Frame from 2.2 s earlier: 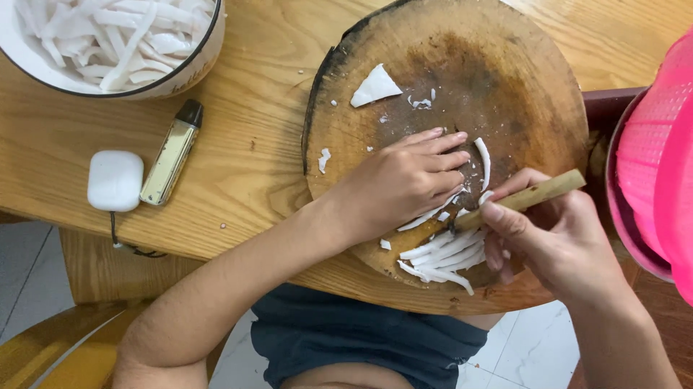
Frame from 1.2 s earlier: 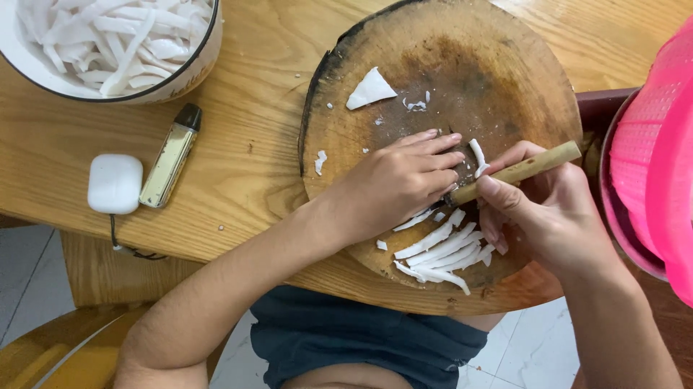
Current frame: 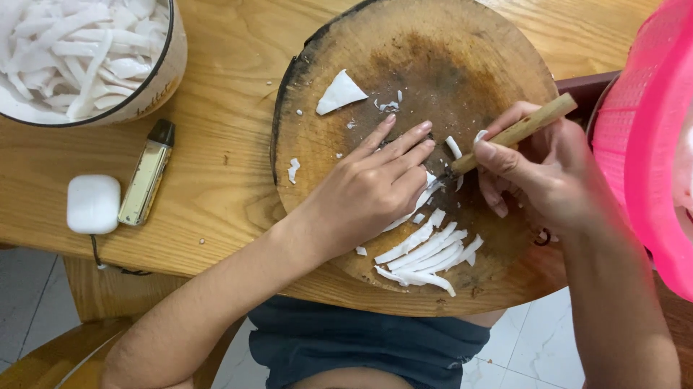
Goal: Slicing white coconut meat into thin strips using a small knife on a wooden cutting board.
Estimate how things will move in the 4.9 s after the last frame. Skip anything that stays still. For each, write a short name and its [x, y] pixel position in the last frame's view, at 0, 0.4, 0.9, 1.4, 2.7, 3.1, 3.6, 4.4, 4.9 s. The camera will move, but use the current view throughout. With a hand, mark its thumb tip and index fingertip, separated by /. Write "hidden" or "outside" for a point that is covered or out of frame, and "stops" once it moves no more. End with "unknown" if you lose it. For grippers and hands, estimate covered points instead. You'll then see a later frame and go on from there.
small knife with wooden handle: [496, 144] [511, 139] [510, 156] [506, 176] [473, 151] [482, 141] [499, 126] [487, 144] [496, 133]
left hand: [421, 180]/[410, 186] [419, 181]/[408, 189] [421, 178]/[410, 182] [415, 183]/[424, 170] [414, 206]/[423, 175] [411, 199]/[422, 170] stops
right hand: [477, 149]/[485, 148] [492, 141]/[502, 143] [497, 154]/[509, 158] [497, 173]/[507, 175] [450, 159]/[461, 159] [459, 146]/[475, 145] [480, 126]/[493, 126] [466, 146]/[475, 150] [477, 133]/[488, 135]

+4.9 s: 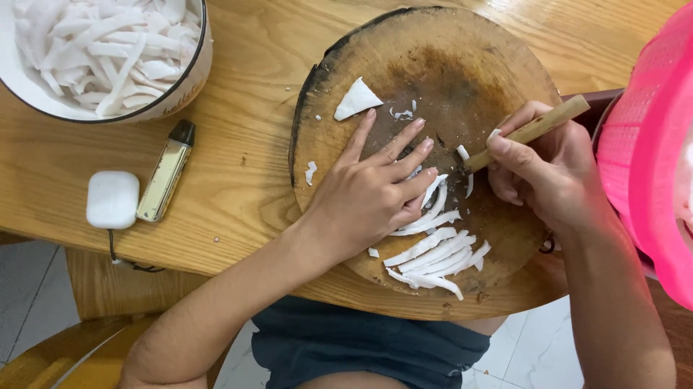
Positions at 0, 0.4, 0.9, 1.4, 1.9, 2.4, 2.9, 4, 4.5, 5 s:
small knife with wooden handle: [509, 143] [529, 137] [536, 176] [488, 173] [481, 173] [487, 176] [493, 172] [493, 149] [482, 142] [499, 130]
flat slab of coconut meat: [430, 196] [430, 196] [418, 197] [420, 190] [418, 188] [420, 189] [426, 181] [429, 178] [433, 179] [442, 175]
left hand: [423, 203]/[435, 176] [425, 203]/[435, 178] [413, 191]/[424, 171] [395, 224]/[398, 211] [393, 214]/[399, 198] [382, 213]/[395, 202] [394, 203]/[410, 193] [392, 205]/[403, 199] [389, 210]/[410, 197] [457, 242]/[438, 205]
right hand: [491, 142]/[501, 144] [509, 131]/[522, 131] [536, 169]/[545, 168] [470, 175]/[478, 172] [464, 175]/[474, 171] [466, 178]/[475, 176] [473, 174]/[482, 170] [480, 145]/[488, 151] [472, 144]/[473, 149] [480, 136]/[487, 102]

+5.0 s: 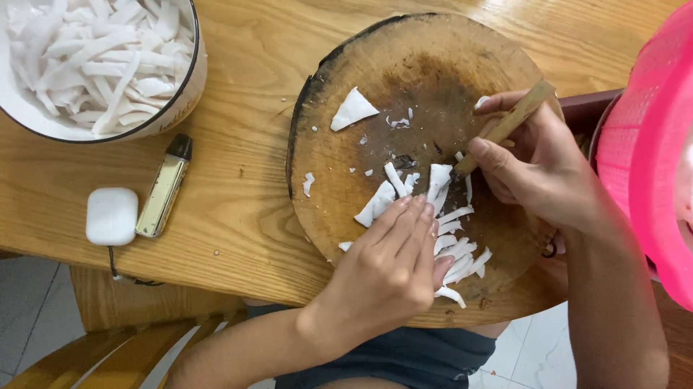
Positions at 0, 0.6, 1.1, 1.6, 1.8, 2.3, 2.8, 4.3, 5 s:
small knife with wooden handle: [493, 138] [489, 116] [513, 90] [524, 169] [510, 213] [510, 221] [518, 243] [545, 274] [565, 271]
triangular coconut piece: [353, 110] [353, 110] [353, 110] [353, 110] [353, 110] [353, 110] [353, 110] [353, 110] [381, 87]
flat slab of coconut meat: [437, 185] [441, 186] [441, 187] [445, 184] [441, 180] [437, 192] [443, 204] hidden hidden
left hand: [455, 253]/[434, 216] [450, 246]/[441, 220] [451, 248]/[442, 219] [447, 209]/[438, 175] [445, 205]/[432, 172] [442, 198]/[430, 192] [437, 200]/[438, 192] [372, 178]/[385, 158] [330, 115]/[344, 127]
right hand: [474, 144]/[480, 110] [472, 131]/[469, 96] [493, 96]/[509, 70] [501, 163]/[524, 157] [484, 204]/[504, 195] [491, 203]/[496, 201] [487, 216]/[504, 220] [522, 263]/[533, 256] [563, 270]/[567, 261]

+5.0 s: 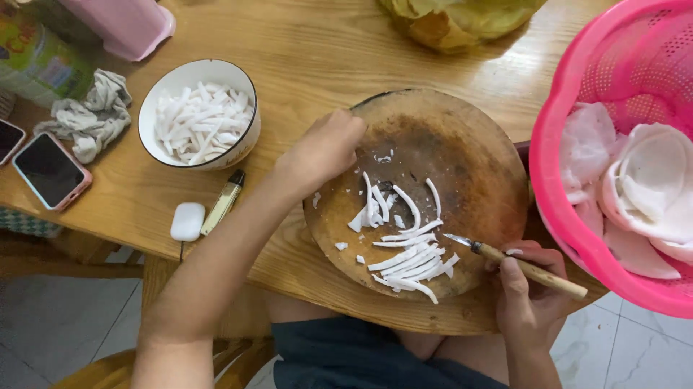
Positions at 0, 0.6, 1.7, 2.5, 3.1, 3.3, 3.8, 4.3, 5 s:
small knife with wooden handle: [513, 265] [478, 153] [395, 164] [377, 165] [372, 169] [377, 174] [379, 186] [407, 229] [492, 316]
triangular coconut piece: [367, 129] [382, 113] [361, 156] [362, 149] [361, 149] [360, 151] [363, 152] [367, 183] [387, 185]
left hand: [335, 151]/[344, 159] [383, 117]/[398, 99] [355, 181]/[357, 168] [357, 174]/[357, 156] [355, 173]/[353, 161] [358, 175]/[354, 159] [357, 176]/[354, 165] [360, 194]/[356, 192] [358, 197]/[373, 199]
right hand: [509, 262]/[516, 257] [450, 148]/[461, 135] [378, 161]/[390, 159] [365, 156]/[381, 167] [365, 151]/[386, 180] [370, 156]/[389, 183] [375, 166]/[393, 198] [397, 215]/[405, 229] [491, 301]/[495, 324]

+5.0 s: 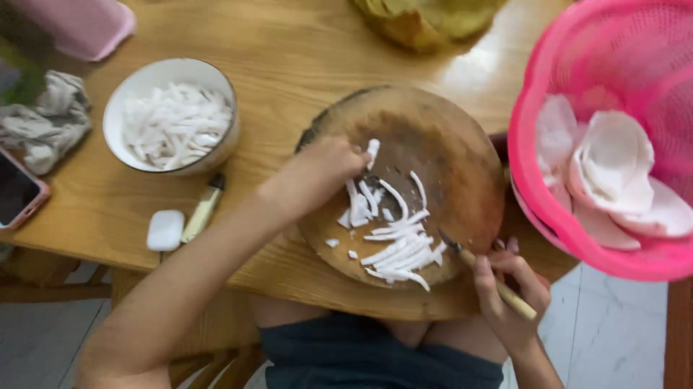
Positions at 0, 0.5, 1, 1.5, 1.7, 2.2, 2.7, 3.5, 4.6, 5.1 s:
small knife with wooden handle: [487, 274] [492, 258] [495, 258] [492, 258] [494, 260] [496, 260] [495, 261] [495, 263] [495, 262] [489, 262]
bunch of thin coconut strips: [401, 254] [401, 254] [417, 225] [427, 208] [429, 201] [389, 156] [178, 71] [147, 94] stops
left hand: [343, 169]/[359, 170] [383, 145]/[383, 122] [421, 271]/[423, 177] [397, 207]/[418, 184] [402, 185]/[419, 178] [381, 159]/[391, 165] [235, 83]/[239, 71] [246, 124]/[269, 110] [239, 150]/[259, 148] [104, 73]/[102, 75]
right hand: [485, 260]/[490, 281] [490, 245]/[492, 250] [498, 245]/[497, 251] [497, 244]/[495, 250] [497, 245]/[496, 254] [497, 245]/[498, 254] [498, 248]/[497, 257] [497, 248]/[494, 257] [498, 250]/[495, 261] [489, 252]/[488, 259]

